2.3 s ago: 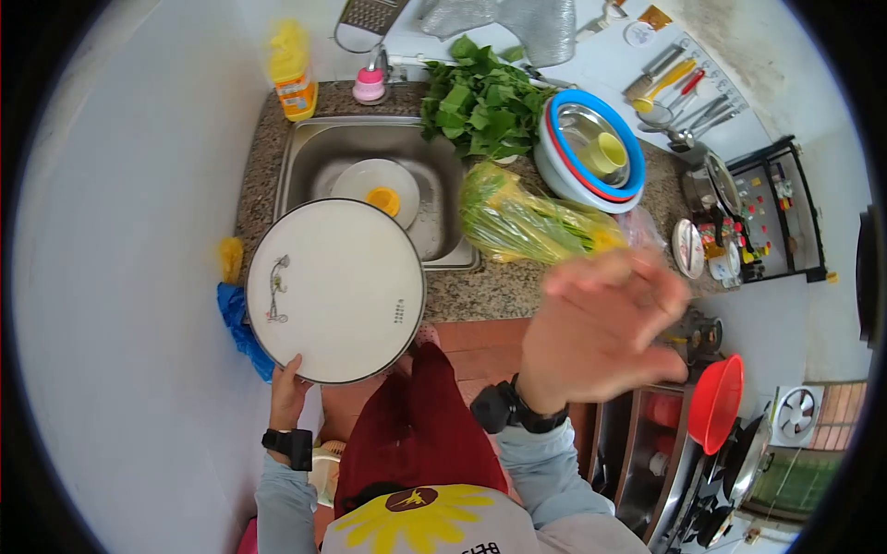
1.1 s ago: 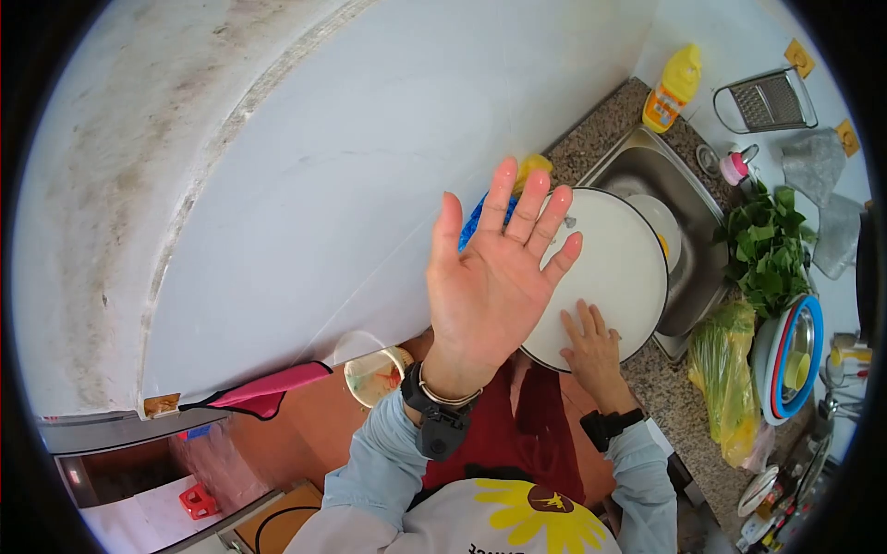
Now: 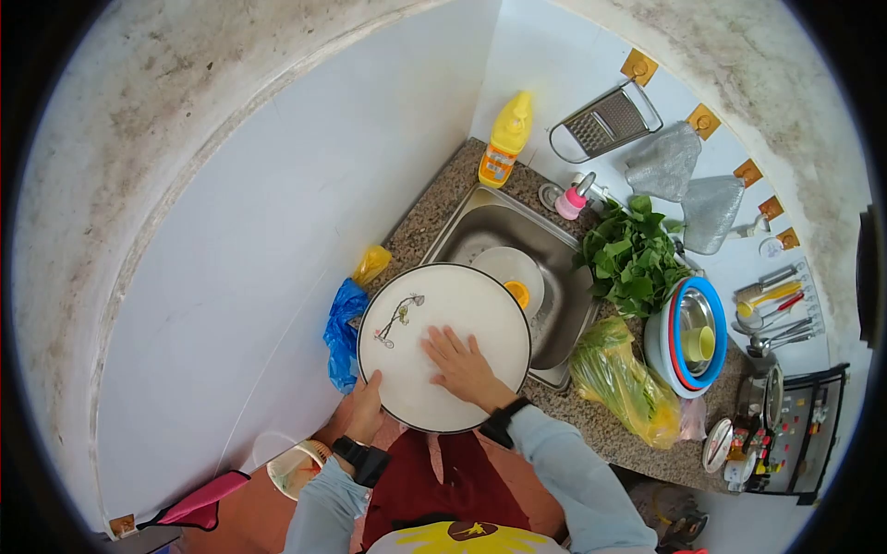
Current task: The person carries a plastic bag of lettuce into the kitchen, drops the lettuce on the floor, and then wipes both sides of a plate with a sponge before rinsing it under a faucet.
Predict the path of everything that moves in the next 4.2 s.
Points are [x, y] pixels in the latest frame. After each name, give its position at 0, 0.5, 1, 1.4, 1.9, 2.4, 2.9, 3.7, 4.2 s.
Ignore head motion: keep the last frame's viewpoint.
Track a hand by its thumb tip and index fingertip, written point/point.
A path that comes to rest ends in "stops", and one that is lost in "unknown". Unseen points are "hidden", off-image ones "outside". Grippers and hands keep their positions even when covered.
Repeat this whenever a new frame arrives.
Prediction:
large white plate with black rim and flower print: [443, 348] [444, 348] [444, 347] [443, 347] [442, 348] [445, 348] [461, 336] [538, 287] [490, 329]
yellow plastic bag of lettuce: [622, 379] [622, 379] [622, 379] [622, 379] [654, 401] [656, 403] [653, 404] [647, 387] [647, 387]
round white sponge: [631, 315] [631, 315] [631, 315] [631, 315] [631, 315] hidden hidden [592, 346] [561, 337]
left hand: [379, 372]/[377, 361] [379, 371]/[378, 360] [378, 370]/[378, 359] [378, 371]/[372, 355] [375, 369]/[370, 354] [378, 365]/[373, 352] [398, 342]/[393, 328] [506, 265]/[490, 237] [425, 332]/[420, 318]
right hand: [438, 378]/[431, 339] [441, 382]/[434, 342] [483, 361]/[488, 331] [538, 340]/[553, 322] [602, 343]/[614, 333] [610, 316]/[623, 305] [611, 313]/[620, 313] [588, 347]/[586, 351] [554, 356]/[557, 353]

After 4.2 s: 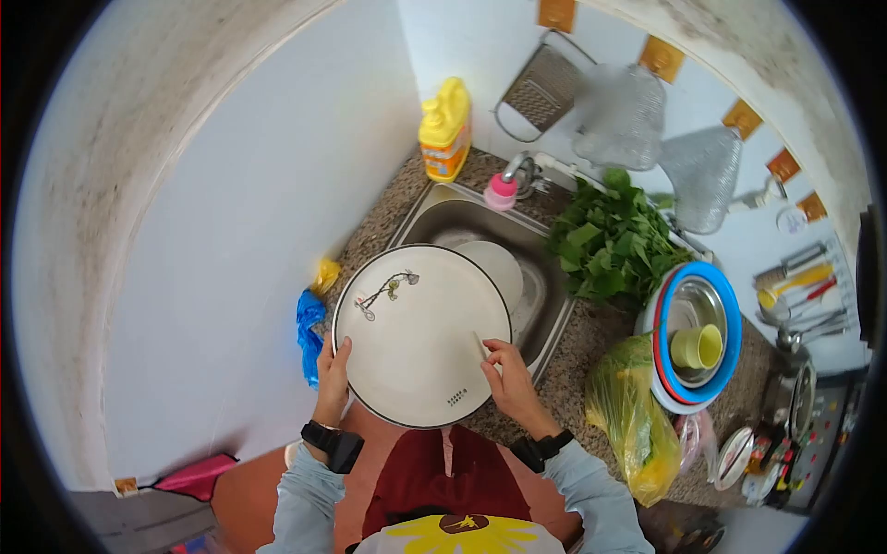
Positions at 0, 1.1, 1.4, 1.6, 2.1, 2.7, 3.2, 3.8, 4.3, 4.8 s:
large white plate with black rim and flower print: [421, 335] [407, 350] stops
round white sponge: [482, 348] [366, 307] [351, 361] [393, 283] [393, 304] [371, 332] [353, 356] hidden hidden hidden
left hand: [348, 340]/[350, 326] [343, 362]/[350, 353] [347, 364]/[353, 355] [346, 364]/[352, 356] [341, 361]/[348, 351] stops
right hand: [485, 366]/[491, 362] [378, 336]/[371, 332] [370, 374]/[360, 371] [402, 302]/[398, 296] [406, 328]/[401, 321] [361, 345]/[357, 342] [366, 369]/[362, 365] [469, 359]/[462, 350] [356, 393]/[352, 385] [490, 353]/[480, 340]

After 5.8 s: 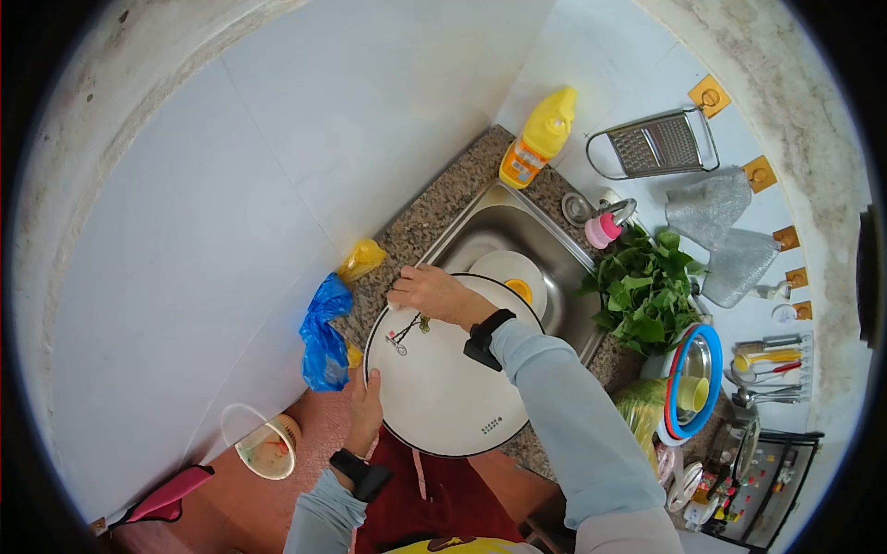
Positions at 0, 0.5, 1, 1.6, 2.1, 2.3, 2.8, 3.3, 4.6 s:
round white sponge: hidden hidden hidden hidden [539, 329] [599, 276] [600, 255] [563, 250] [564, 249]
right hand: [411, 301]/[406, 295] [536, 358]/[542, 336] [449, 444]/[448, 437] [501, 341]/[500, 319] [541, 329]/[546, 315] [599, 270]/[601, 262] [597, 252]/[604, 236] [554, 239]/[554, 234] [562, 228]/[558, 228]

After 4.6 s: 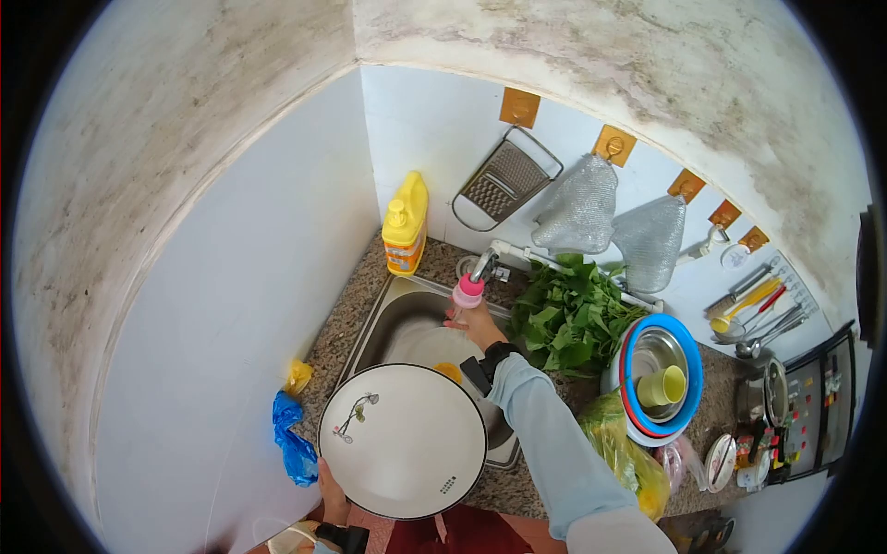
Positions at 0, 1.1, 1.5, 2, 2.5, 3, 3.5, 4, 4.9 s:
large white plate with black rim and flower print: [403, 440] [402, 440] [402, 440] [402, 440] [402, 440] [402, 442] [438, 389] [454, 373] [407, 356]
round white sponge: [459, 314] [456, 311] [456, 307] [451, 320] [524, 408] [542, 425] stops
left hand: [320, 459]/[335, 450] [318, 459]/[334, 450] [319, 459]/[334, 450] [319, 459]/[335, 449] [322, 459]/[335, 450] [337, 462]/[331, 446] [364, 397]/[364, 389] [385, 378]/[390, 378] [339, 368]/[346, 364]
right hand: [455, 296]/[452, 296] [454, 294]/[448, 300] [448, 297]/[447, 291] [452, 310]/[454, 304] [523, 390]/[533, 397] [465, 412]/[473, 401] [514, 369]/[519, 361] [530, 357]/[534, 348] [591, 251]/[611, 234]

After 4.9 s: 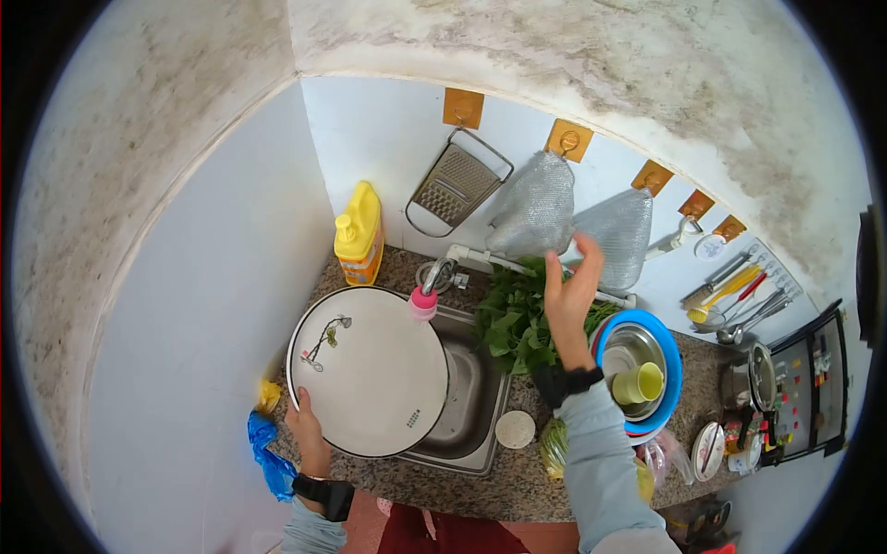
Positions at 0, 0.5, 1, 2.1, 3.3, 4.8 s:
large white plate with black rim and flower print: [369, 371] [364, 364] [370, 357] [399, 406] [368, 462] [362, 464]
silver mesh scrubbing cloth: [534, 205] [532, 189] [504, 308] [463, 319] [377, 492] [437, 439]
left hand: [302, 388]/[310, 383] [310, 380]/[309, 379] [321, 371]/[315, 366] [329, 421]/[339, 420] [310, 491]/[325, 483] [302, 492]/[321, 484]
right hand: [546, 256]/[567, 237] [561, 168]/[570, 170] [524, 278]/[534, 261] [459, 285]/[462, 287] [389, 517]/[370, 509] [426, 445]/[415, 438]

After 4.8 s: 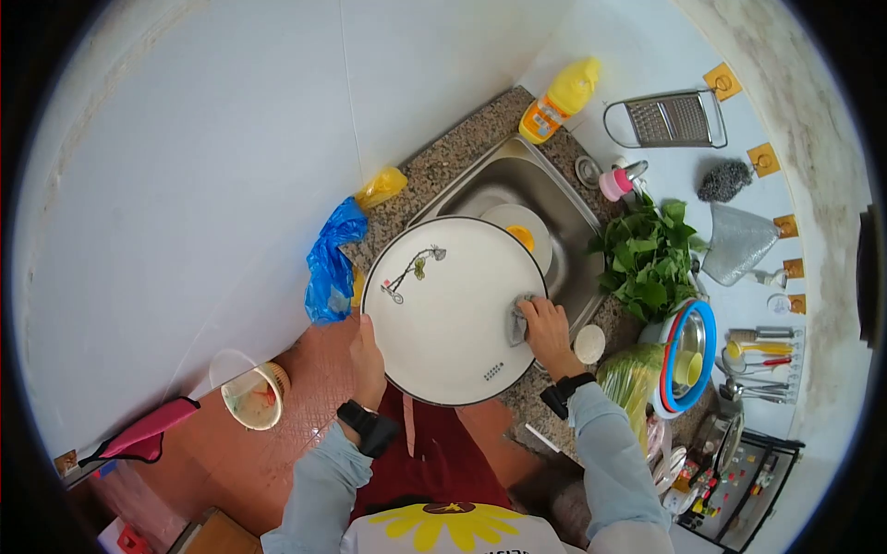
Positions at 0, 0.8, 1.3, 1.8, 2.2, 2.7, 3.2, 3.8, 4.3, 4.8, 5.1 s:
silver mesh scrubbing cloth: [521, 319] [396, 359] [533, 301] [397, 249] [527, 273] [505, 369] [502, 377] [459, 393] [392, 364] [378, 308] [459, 241]
right hand: [528, 317]/[523, 306] [404, 380]/[395, 365] [535, 303]/[534, 293] [409, 248]/[397, 238] [533, 280]/[533, 264] [516, 386]/[507, 375] [510, 396]/[499, 389] [462, 408]/[454, 399] [404, 379]/[395, 372] [385, 321]/[382, 312] [463, 238]/[468, 232]

